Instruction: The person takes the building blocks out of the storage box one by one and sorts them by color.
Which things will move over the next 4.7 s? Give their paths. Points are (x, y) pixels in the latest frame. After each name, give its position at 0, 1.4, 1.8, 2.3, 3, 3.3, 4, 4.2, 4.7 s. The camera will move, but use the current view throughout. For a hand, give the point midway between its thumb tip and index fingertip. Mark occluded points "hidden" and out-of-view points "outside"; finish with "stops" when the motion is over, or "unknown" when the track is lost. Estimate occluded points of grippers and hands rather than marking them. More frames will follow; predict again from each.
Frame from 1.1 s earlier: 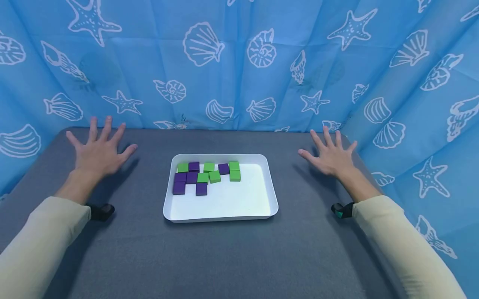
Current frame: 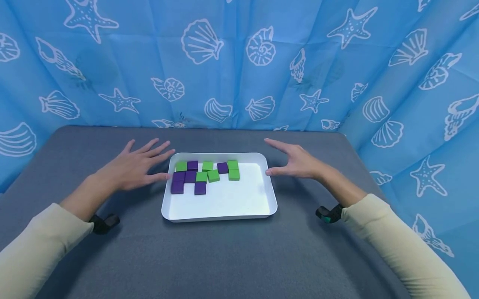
green block: (234, 174) (234, 174) (229, 176) (229, 178) (228, 179) (230, 175) (267, 154) (273, 157) (273, 164)
right hand: (269, 156) (242, 177) (238, 176) (235, 178) (232, 178) (236, 173) (272, 153) (278, 156) (279, 163)

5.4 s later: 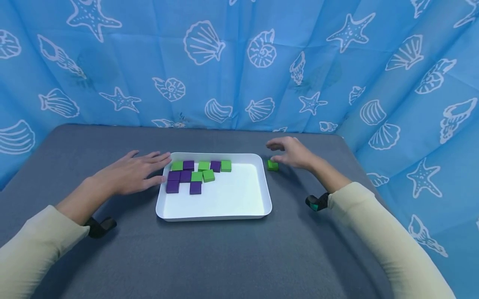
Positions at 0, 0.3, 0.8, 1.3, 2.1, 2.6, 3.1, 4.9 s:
green block: (226, 166) (226, 166) (226, 166) (226, 166) (225, 167) (222, 167) (222, 168) (287, 165)
right hand: (273, 152) (260, 146) (238, 159) (234, 165) (233, 165) (229, 166) (228, 167) (295, 163)

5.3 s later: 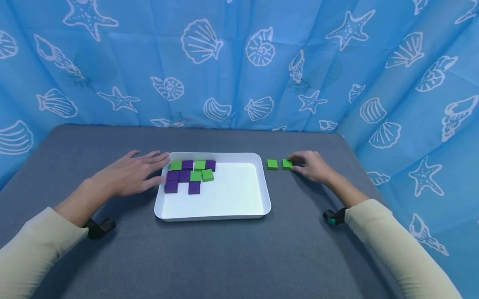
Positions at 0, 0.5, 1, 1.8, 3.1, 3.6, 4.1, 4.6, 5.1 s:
right hand: (295, 164) (294, 164) (286, 155) (248, 152) (216, 174) (216, 175) (213, 174) (213, 176) (217, 176)

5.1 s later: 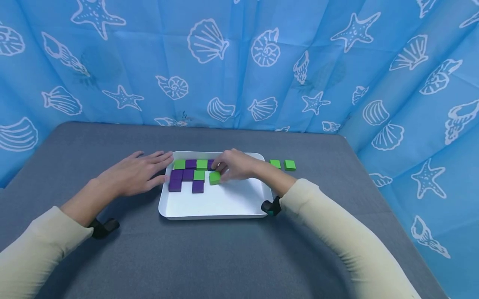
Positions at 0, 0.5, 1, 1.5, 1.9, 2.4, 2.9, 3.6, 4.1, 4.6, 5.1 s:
green block: (215, 178) (240, 169) (270, 152) (298, 155) (305, 163) stops
right hand: (221, 175) (245, 167) (277, 152) (304, 153) (313, 162) (310, 165) (308, 165) (281, 148) (250, 150) (230, 160) (221, 166)

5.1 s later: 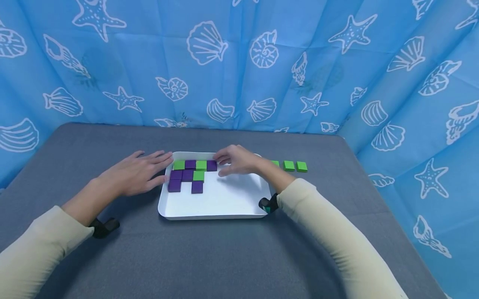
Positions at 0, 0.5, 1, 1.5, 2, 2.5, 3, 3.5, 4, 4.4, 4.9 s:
purple block: (212, 165) (211, 168) (210, 169) (212, 169) (226, 177) (250, 170) (272, 170) (276, 180) stops
right hand: (220, 167) (218, 166) (217, 167) (219, 167) (233, 174) (256, 170) (279, 169) (284, 179) (284, 181) (285, 181) (284, 170)

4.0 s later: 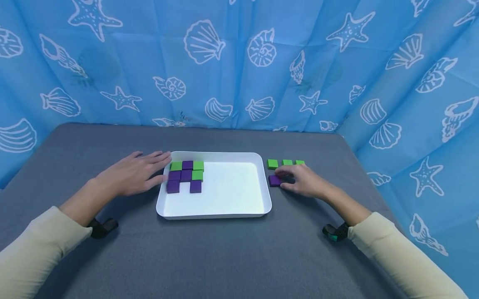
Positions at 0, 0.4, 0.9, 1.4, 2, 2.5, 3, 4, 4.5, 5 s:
purple block: (195, 187) (195, 187) (195, 187) (195, 187) (195, 187) (195, 187) (192, 188) (195, 189) (210, 175) (247, 168)
right hand: (282, 180) (283, 180) (282, 169) (250, 165) (213, 181) (204, 187) (200, 187) (200, 186) (215, 176) (252, 167)

